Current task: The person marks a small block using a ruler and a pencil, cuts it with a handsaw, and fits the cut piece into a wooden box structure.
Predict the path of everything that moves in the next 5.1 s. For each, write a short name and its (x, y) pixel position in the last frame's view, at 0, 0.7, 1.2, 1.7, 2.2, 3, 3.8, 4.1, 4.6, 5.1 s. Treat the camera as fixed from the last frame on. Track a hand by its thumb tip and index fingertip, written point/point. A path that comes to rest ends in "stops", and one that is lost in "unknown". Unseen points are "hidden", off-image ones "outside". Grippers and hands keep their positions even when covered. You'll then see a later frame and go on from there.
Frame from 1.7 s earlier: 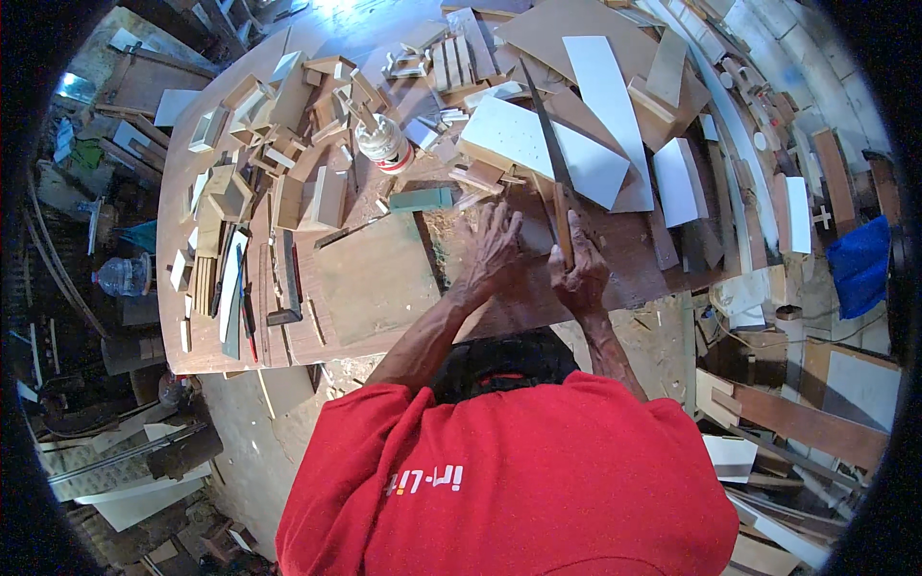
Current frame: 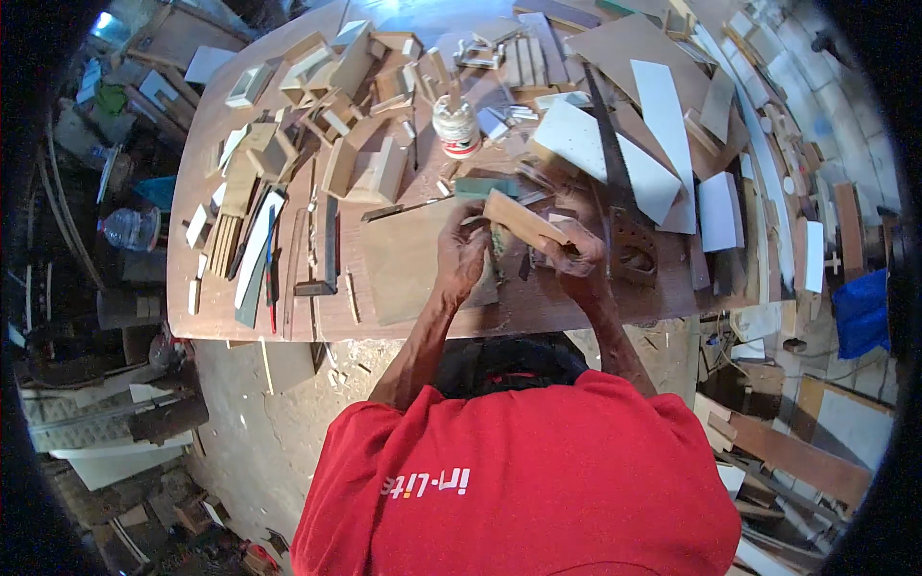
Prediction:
small rectangular plywood piece: (524, 222) (424, 224) (395, 205) (383, 211) (376, 207) (379, 203) (387, 200) stops
left hand: (490, 231)/(486, 205) (406, 230)/(408, 238) (370, 232)/(372, 228) (361, 213)/(366, 212) (357, 203)/(371, 202) (360, 199)/(373, 199) (367, 197)/(377, 198) stops
right hand: (549, 240)/(551, 222) (432, 247)/(440, 233) (413, 220)/(415, 204) (390, 217)/(385, 207) (400, 224)/(402, 212) (399, 212)/(406, 208) (401, 208)/(409, 204) (407, 208)/(410, 200) (398, 170)/(423, 146) (390, 164)/(408, 150)

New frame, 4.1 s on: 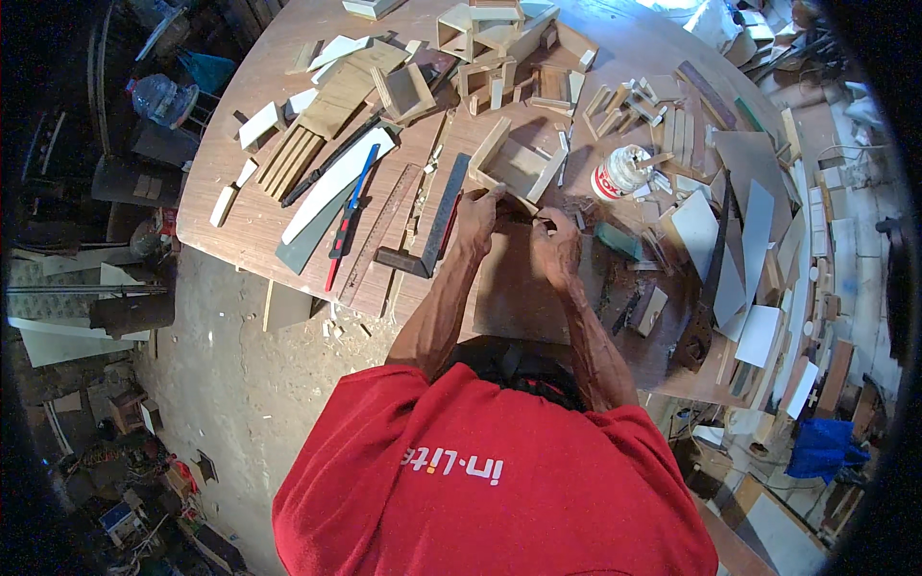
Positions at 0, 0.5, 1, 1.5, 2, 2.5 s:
right hand: (539, 221)/(542, 212) (556, 184)/(581, 171) (550, 173)/(563, 164) (551, 177)/(559, 173) (550, 175)/(556, 176) (551, 175)/(554, 181)

